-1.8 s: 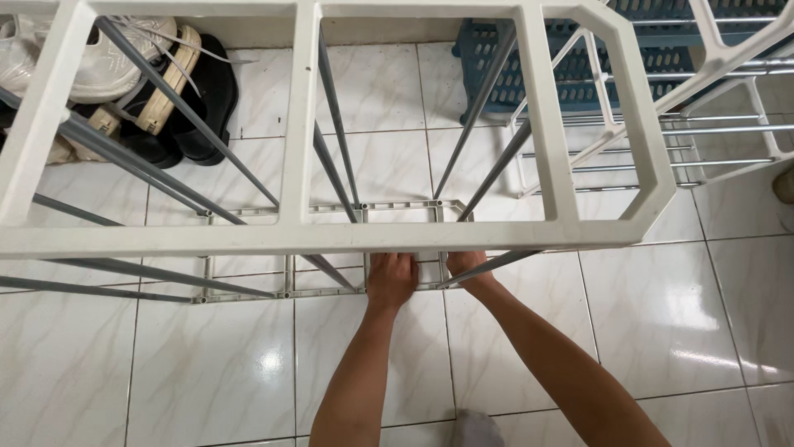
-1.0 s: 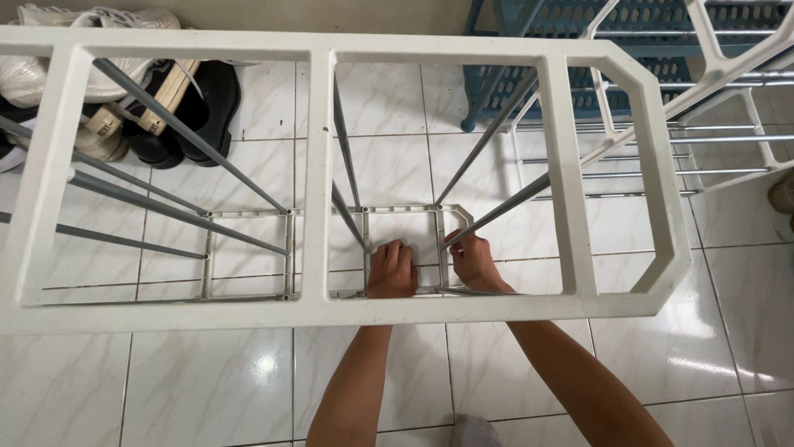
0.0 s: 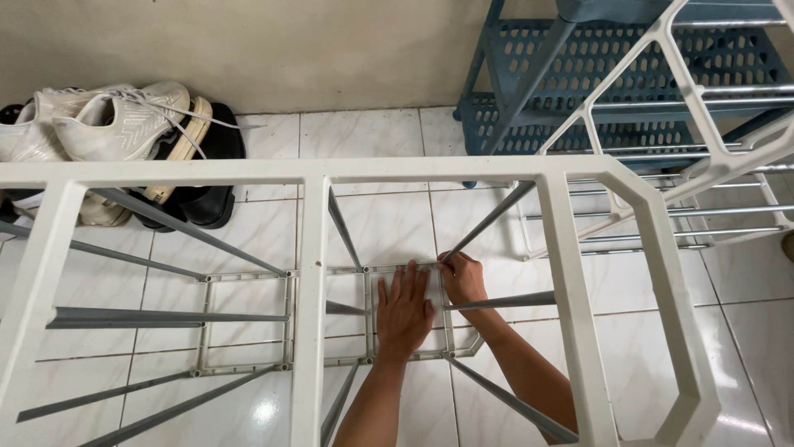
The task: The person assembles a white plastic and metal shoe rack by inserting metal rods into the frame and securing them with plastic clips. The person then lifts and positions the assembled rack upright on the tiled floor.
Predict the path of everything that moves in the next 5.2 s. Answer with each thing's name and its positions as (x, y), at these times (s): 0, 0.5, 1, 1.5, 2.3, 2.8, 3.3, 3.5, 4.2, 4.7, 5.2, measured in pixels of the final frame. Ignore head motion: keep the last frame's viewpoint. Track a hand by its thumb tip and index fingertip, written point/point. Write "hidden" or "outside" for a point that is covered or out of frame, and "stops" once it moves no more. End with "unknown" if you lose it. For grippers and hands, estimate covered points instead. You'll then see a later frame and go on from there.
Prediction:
white plastic shoe rack with grey metal rods: (313, 304) (323, 312) (321, 317) (320, 315) (341, 311) (339, 283) (334, 264) (340, 262) (341, 255) (347, 256) (349, 257)
left hand: (427, 303)/(422, 269) (429, 302)/(424, 269) (429, 303)/(424, 269) (429, 301)/(423, 268) (430, 301)/(423, 269) (429, 306)/(421, 271) (433, 343)/(424, 319) (437, 347)/(426, 318) (427, 352)/(429, 340) (430, 348)/(432, 342) (430, 350)/(433, 346)
right hand: (440, 263)/(440, 258) (445, 264)/(443, 259) (444, 263)/(444, 258) (448, 266)/(444, 255) (451, 263)/(444, 261) (474, 305)/(463, 290) (452, 305)/(449, 305) (448, 305)/(449, 305) (459, 320)/(460, 309) (449, 347)/(444, 349) (451, 349)/(447, 352)

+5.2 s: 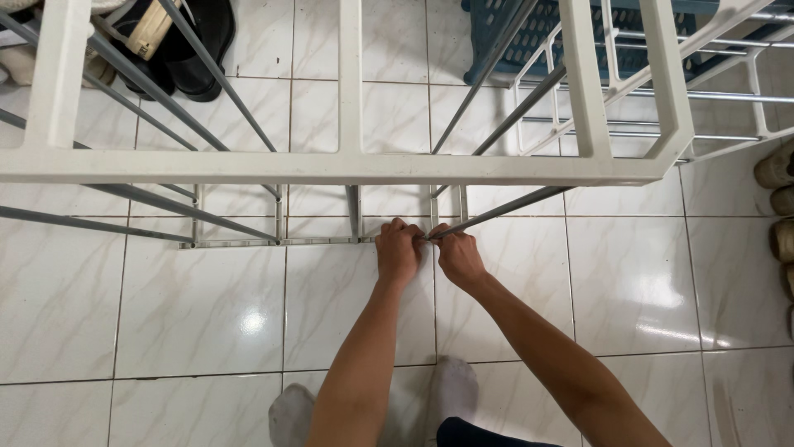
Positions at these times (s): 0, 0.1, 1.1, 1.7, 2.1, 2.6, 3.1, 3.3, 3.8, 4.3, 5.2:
white plastic shoe rack with grey metal rods: (341, 143) (341, 143) (343, 140) (345, 144) (339, 137) (334, 133) (332, 135) (333, 135) (337, 129) (340, 136) (344, 123)
right hand: (439, 239)/(435, 241) (439, 239)/(435, 241) (440, 238)/(435, 232) (431, 243)/(431, 229) (436, 236)/(433, 232) (440, 234)/(437, 229) (439, 235)/(437, 228) (440, 239)/(435, 223) (436, 230)/(435, 231) (437, 231)/(438, 232) (444, 232)/(442, 232)

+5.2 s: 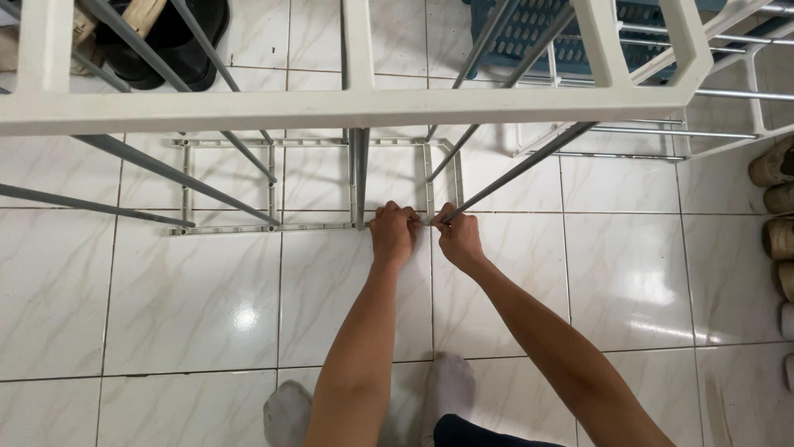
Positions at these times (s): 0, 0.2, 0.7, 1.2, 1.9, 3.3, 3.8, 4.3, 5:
white plastic shoe rack with grey metal rods: (345, 112) (334, 116) (323, 121) (318, 116) (326, 125) (324, 105) (292, 106) (298, 115) (309, 134)
left hand: (414, 224)/(416, 220) (409, 219)/(411, 215) (411, 222)/(412, 220) (408, 225)/(411, 218) (407, 225)/(410, 221) (378, 245)/(390, 218) (283, 254)/(293, 240) (299, 250)/(306, 227) (313, 253)/(326, 225)
right hand: (442, 224)/(440, 224) (450, 231)/(445, 230) (426, 225)/(427, 221) (430, 225)/(426, 217) (429, 222)/(428, 216) (427, 220)/(442, 208) (360, 249)/(357, 229) (335, 235)/(340, 223) (342, 231)/(343, 229)

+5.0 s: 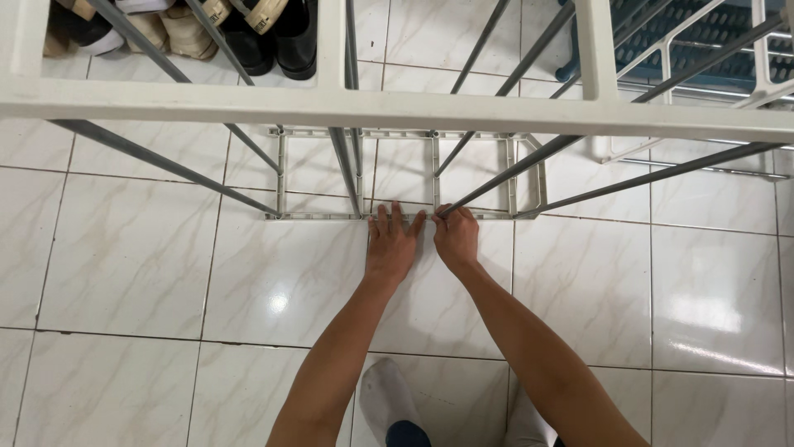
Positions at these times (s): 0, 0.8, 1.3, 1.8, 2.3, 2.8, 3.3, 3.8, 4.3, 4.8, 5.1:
white plastic shoe rack with grey metal rods: (416, 118) (414, 130) (420, 139) (422, 128) (421, 122) (425, 157) (424, 171) (434, 195) (437, 209) (441, 210) (455, 195)
left hand: (408, 236)/(421, 210) (401, 223)/(410, 209) (401, 225)/(412, 206) (401, 219)/(409, 213) (401, 220)/(412, 213) (412, 241)/(413, 235) (433, 187)/(434, 173) (427, 183)/(439, 162) (433, 185)/(437, 162) stops
right hand: (438, 216)/(439, 214) (442, 211)/(442, 209) (444, 210)/(440, 208) (443, 215)/(443, 214) (445, 214)/(443, 212) (445, 250)/(444, 248) (448, 185)/(455, 168) (450, 166)/(450, 161) (452, 162)/(453, 160) (458, 164)/(457, 164) (461, 163)/(459, 161)

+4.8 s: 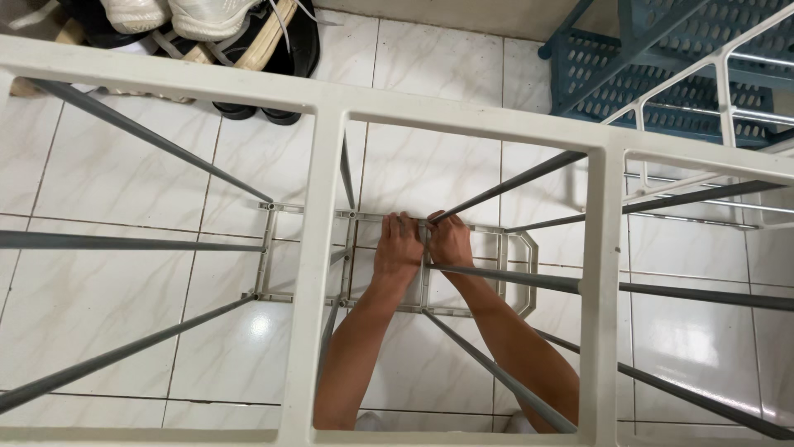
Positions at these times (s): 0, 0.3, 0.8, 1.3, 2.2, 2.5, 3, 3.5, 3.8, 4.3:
white plastic shoe rack with grey metal rods: (416, 267) (430, 251) (431, 261) (419, 264) (416, 276) (416, 276) (422, 266) (424, 267) (433, 260) (421, 276)
left hand: (414, 238)/(409, 219) (411, 237)/(410, 217) (414, 239)/(411, 220) (415, 240)/(411, 223) (416, 244)/(410, 238) (416, 246)/(410, 237) (412, 247)/(410, 226) (411, 260)/(418, 221) stops
right hand: (432, 221)/(431, 221) (436, 220)/(434, 218) (439, 225)/(435, 217) (427, 225)/(433, 212) (436, 217)/(436, 218) (433, 220)/(435, 219) (450, 224)/(446, 213) (444, 222)/(442, 217) stops

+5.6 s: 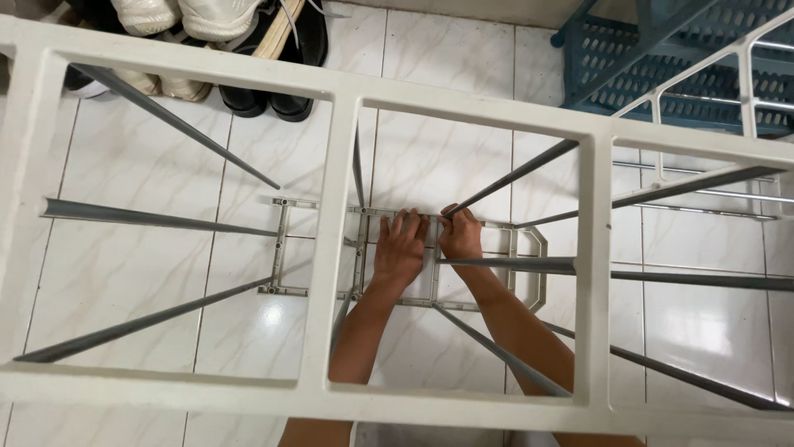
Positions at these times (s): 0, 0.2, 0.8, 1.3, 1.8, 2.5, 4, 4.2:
white plastic shoe rack with grey metal rods: (422, 255) (418, 234) (411, 197) (444, 174) (469, 177) (477, 188) (469, 186) (469, 184)
left hand: (416, 242)/(423, 215) (416, 241)/(420, 217) (409, 301)/(415, 285) (387, 288)/(385, 281) (385, 273)/(384, 262) (396, 268)/(398, 262) (409, 268)/(404, 263) (406, 268)/(403, 257)
right hand: (446, 215)/(444, 213) (443, 220)/(443, 212) (428, 296)/(426, 292) (458, 270)/(458, 268) (470, 280)/(479, 282) (408, 272)/(404, 261) (418, 267)/(414, 259) (418, 269)/(414, 260)

